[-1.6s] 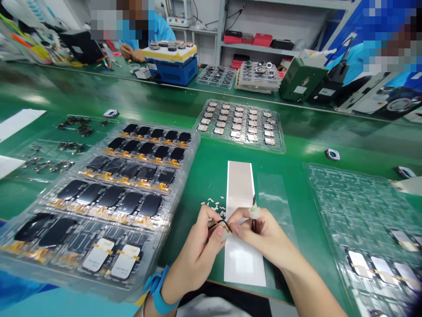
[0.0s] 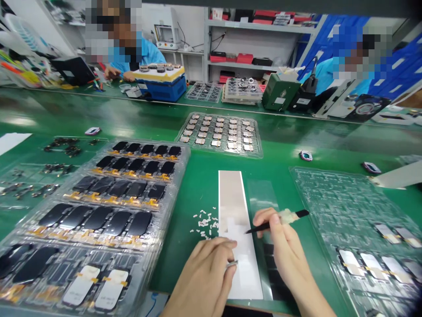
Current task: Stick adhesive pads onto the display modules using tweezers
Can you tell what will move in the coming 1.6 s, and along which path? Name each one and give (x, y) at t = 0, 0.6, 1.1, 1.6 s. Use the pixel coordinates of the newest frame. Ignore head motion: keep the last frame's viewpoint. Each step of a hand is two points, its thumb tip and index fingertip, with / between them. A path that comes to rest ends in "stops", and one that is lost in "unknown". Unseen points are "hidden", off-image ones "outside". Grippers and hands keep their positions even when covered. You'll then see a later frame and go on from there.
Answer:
black tweezers with taped grip: (277, 222) (258, 226) (291, 230) (282, 244)
display module with orange flex cable: (230, 262) (237, 268) (224, 238) (223, 236)
small translucent adhesive pad: hidden (225, 228) (237, 226) (226, 234)
left hand: (229, 266)/(238, 263) (231, 269)/(243, 259) (228, 236)/(230, 240) (218, 226)/(223, 227)
right hand: (273, 214)/(257, 227) (240, 225)/(242, 227) (267, 224)/(275, 225) (260, 236)/(268, 239)

